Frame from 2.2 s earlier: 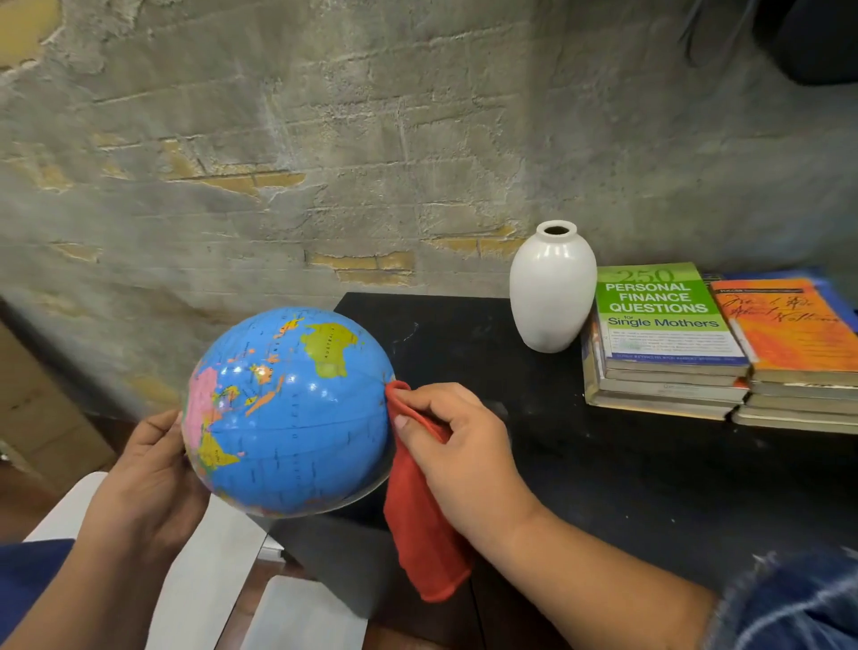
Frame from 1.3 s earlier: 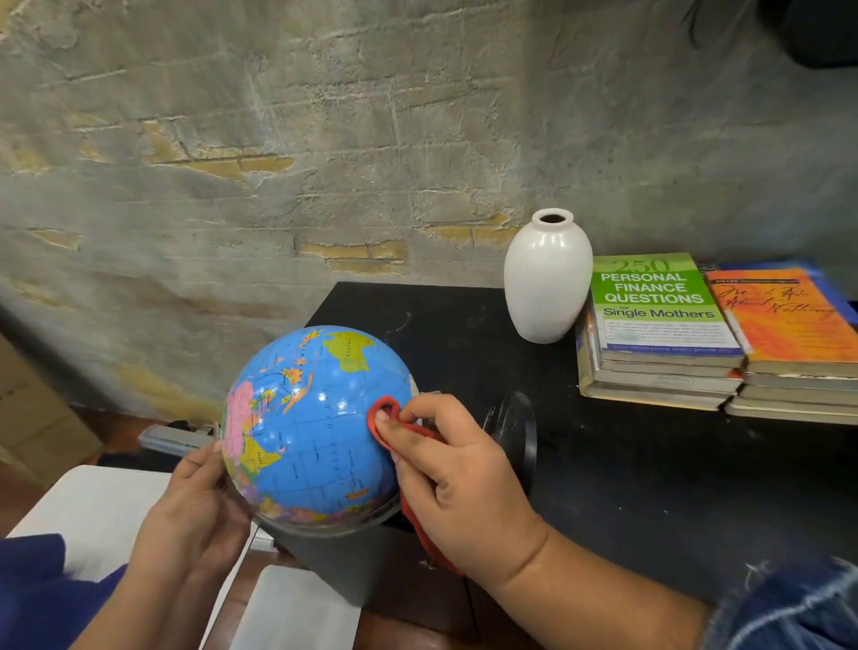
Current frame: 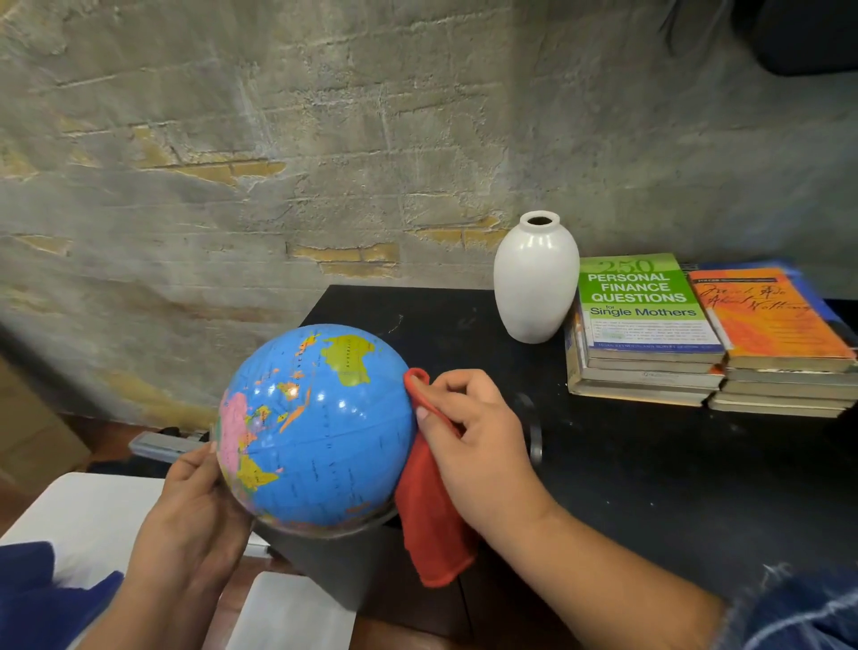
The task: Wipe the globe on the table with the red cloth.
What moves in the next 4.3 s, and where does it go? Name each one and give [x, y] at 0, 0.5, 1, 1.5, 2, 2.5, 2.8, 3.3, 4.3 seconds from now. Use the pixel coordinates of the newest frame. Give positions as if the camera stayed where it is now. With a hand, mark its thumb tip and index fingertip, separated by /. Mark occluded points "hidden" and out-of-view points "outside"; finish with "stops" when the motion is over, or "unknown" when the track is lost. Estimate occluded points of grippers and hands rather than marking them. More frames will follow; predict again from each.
blue desk globe on a stand: [316, 428] [325, 432] [331, 427] [337, 424] [349, 419] [343, 420] [345, 420] [326, 420] [337, 435]
red cloth: [429, 503] [423, 510] [439, 489] [426, 504] [342, 464] [371, 399] [443, 488] [437, 483] [383, 405]
left hand: [231, 428]/[239, 427] [235, 446]/[248, 440] [242, 436]/[256, 429] [245, 439]/[253, 437] [246, 430]/[258, 422] [247, 424]/[252, 425] [249, 424]/[250, 429] [251, 425]/[242, 417] [259, 430]/[251, 427]
right hand: [419, 406]/[403, 377] [419, 413]/[399, 380] [433, 395]/[418, 361] [427, 407]/[406, 372] [375, 468]/[332, 455] [394, 427]/[358, 394] [461, 381]/[444, 347] [433, 398]/[412, 356] [413, 428]/[373, 394]

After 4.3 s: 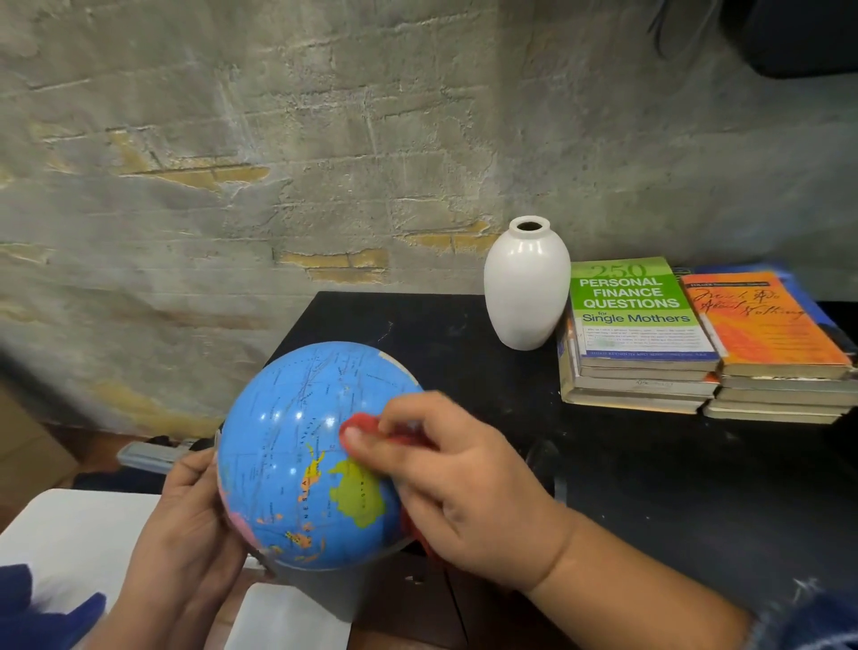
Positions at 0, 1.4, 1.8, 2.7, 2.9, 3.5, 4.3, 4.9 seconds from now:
blue desk globe on a stand: [322, 453] [344, 442] [344, 429] [352, 452] [348, 458] [350, 459] [355, 454] [354, 446]
red cloth: [365, 428] [346, 476] [450, 467] [451, 489] [417, 542] [419, 537] [447, 521] [471, 541]
left hand: [240, 450]/[230, 449] [243, 427]/[248, 430] [231, 424]/[239, 427] [250, 454]/[271, 456] [252, 467]/[272, 471] [264, 470]/[279, 470] [268, 462]/[283, 466] [257, 440]/[270, 451]
right hand: [397, 452]/[354, 417] [382, 487]/[335, 474] [424, 355]/[393, 332] [439, 391]/[420, 368] [389, 450]/[366, 416] [395, 453]/[370, 419] [457, 425]/[435, 388] [453, 455]/[425, 417]

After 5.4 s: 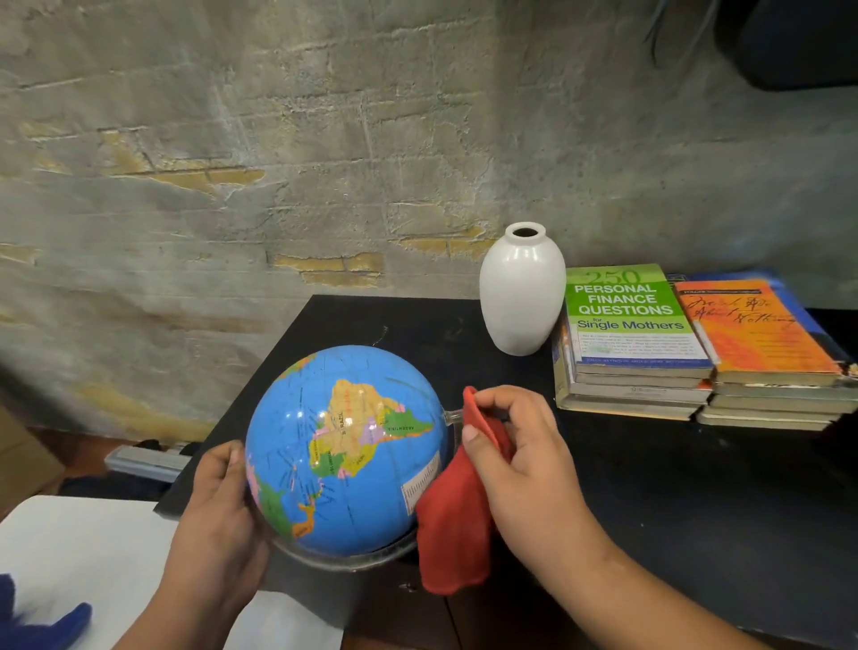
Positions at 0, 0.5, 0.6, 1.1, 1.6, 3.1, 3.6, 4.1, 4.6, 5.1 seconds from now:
blue desk globe on a stand: [347, 452] [338, 441] [338, 438] [316, 373] [299, 357] [311, 364] stops
red cloth: [456, 509] [453, 509] [447, 506] [468, 510] [519, 495] [407, 506] [412, 520] [387, 521] [387, 522] [383, 540]
left hand: [244, 440]/[261, 447] [214, 426]/[240, 427] [215, 417]/[233, 421] [197, 296]/[213, 309] [234, 276]/[244, 278] [251, 451]/[253, 445] [255, 453]/[259, 451] [255, 455]/[259, 458] stops
right hand: [467, 427]/[465, 401] [431, 401]/[414, 379] [414, 401]/[395, 378] [444, 392]/[415, 375] [501, 388]/[477, 374] [388, 462]/[370, 434] [381, 478]/[364, 462] [373, 481]/[352, 464] [369, 476]/[351, 461] [360, 493]/[344, 480]

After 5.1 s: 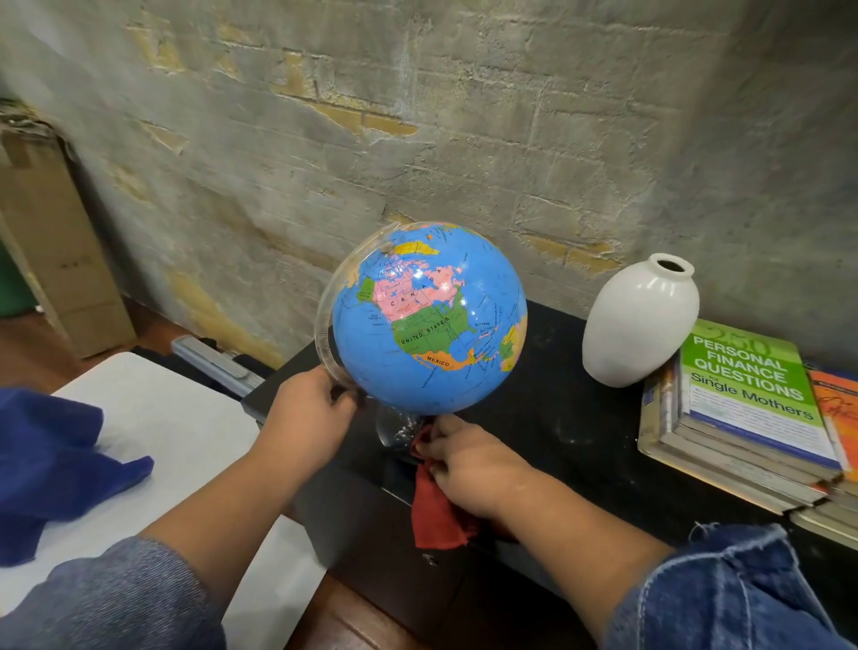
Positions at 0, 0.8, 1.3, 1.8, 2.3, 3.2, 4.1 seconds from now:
blue desk globe on a stand: [428, 322] [426, 322] [423, 322] [423, 321] [467, 326] [565, 338] [562, 323]
red cloth: [437, 508] [448, 513] [449, 512] [449, 514] [472, 512] [589, 501] [590, 499]
left hand: [351, 393]/[358, 393] [354, 388]/[355, 388] [352, 384]/[353, 386] [353, 387]/[353, 385] [432, 419]/[424, 420] [457, 459]/[458, 424] [510, 475]/[478, 417]
right hand: [430, 457]/[414, 439] [446, 458]/[420, 439] [459, 465]/[431, 425] [464, 471]/[456, 418] [489, 463]/[470, 431] [585, 422]/[580, 418] [579, 429]/[579, 403]

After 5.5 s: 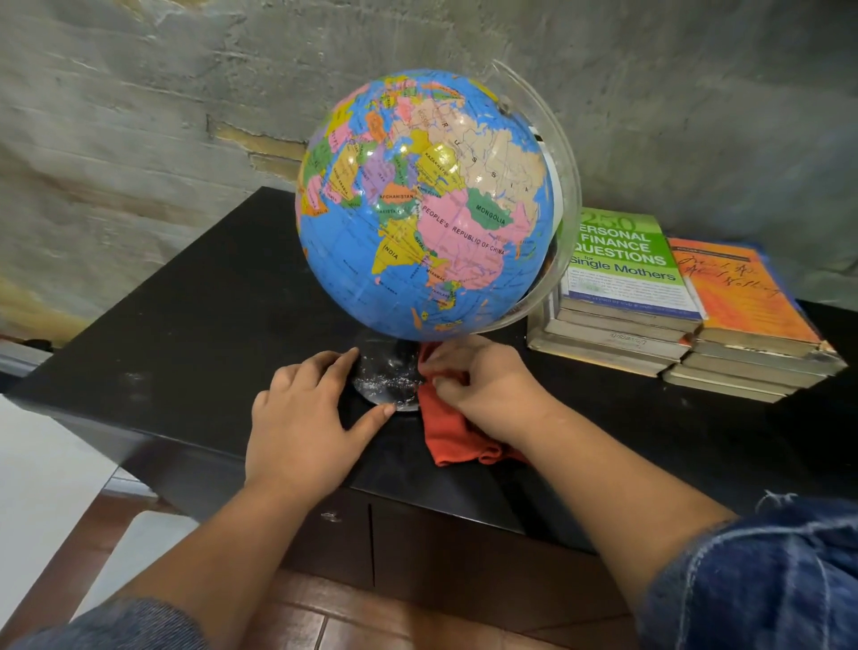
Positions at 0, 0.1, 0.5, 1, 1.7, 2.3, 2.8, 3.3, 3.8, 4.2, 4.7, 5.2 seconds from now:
red cloth: [456, 426] [461, 429] [445, 424] [452, 429] [452, 448] [447, 456] [454, 459] [447, 459] [422, 443] [438, 451] [430, 463] [446, 455]
left hand: [391, 402]/[353, 347] [391, 402]/[352, 347] [389, 402]/[352, 349] [391, 401]/[351, 349] [389, 401]/[350, 347] [390, 401]/[351, 348] [389, 400]/[350, 347] [388, 401]/[352, 349] [387, 399]/[351, 350] [388, 400]/[350, 352] [383, 398]/[349, 351] [381, 388]/[349, 352]
right hand: [436, 379]/[419, 366] [437, 377]/[419, 367] [431, 378]/[416, 358] [436, 374]/[419, 365] [437, 401]/[423, 386] [428, 399]/[412, 383] [441, 399]/[421, 386] [429, 397]/[409, 381] [411, 380]/[403, 364] [421, 386]/[405, 377] [409, 406]/[393, 398] [437, 399]/[417, 386]

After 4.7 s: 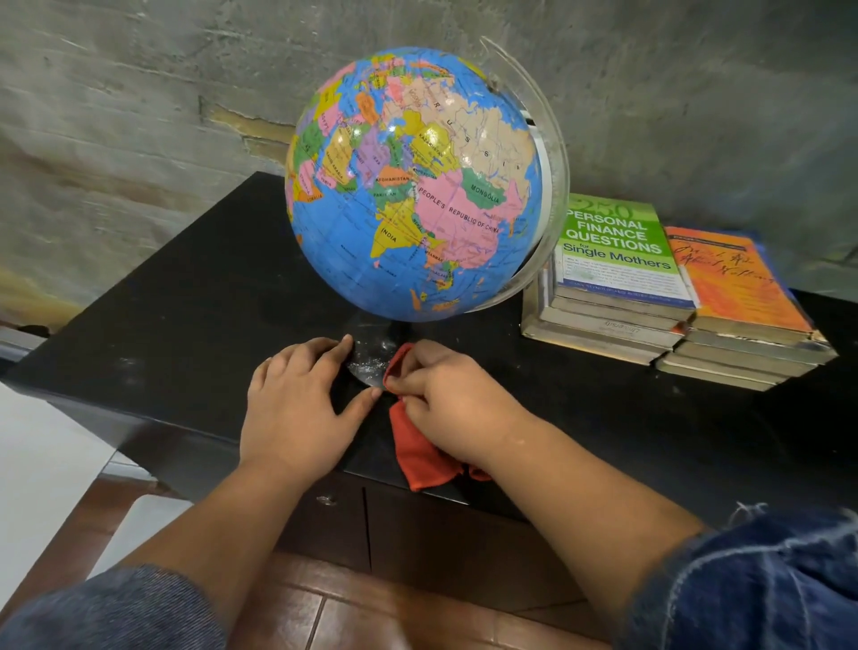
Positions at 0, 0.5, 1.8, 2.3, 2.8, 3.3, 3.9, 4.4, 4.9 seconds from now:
red cloth: [422, 448] [439, 440] [405, 452] [278, 410] [301, 418] [278, 425] [276, 425] [276, 427] [269, 424]
left hand: [377, 384]/[344, 338] [375, 374]/[343, 338] [378, 379]/[381, 363] [259, 287]/[256, 284] [359, 315]/[377, 298] [329, 347]/[378, 318] [326, 341]/[367, 298] [338, 352]/[393, 321] [314, 340]/[370, 324]
right hand: [402, 392]/[387, 384] [430, 385]/[411, 373] [411, 387]/[383, 368] [428, 350]/[422, 322] [431, 359]/[424, 326] stops

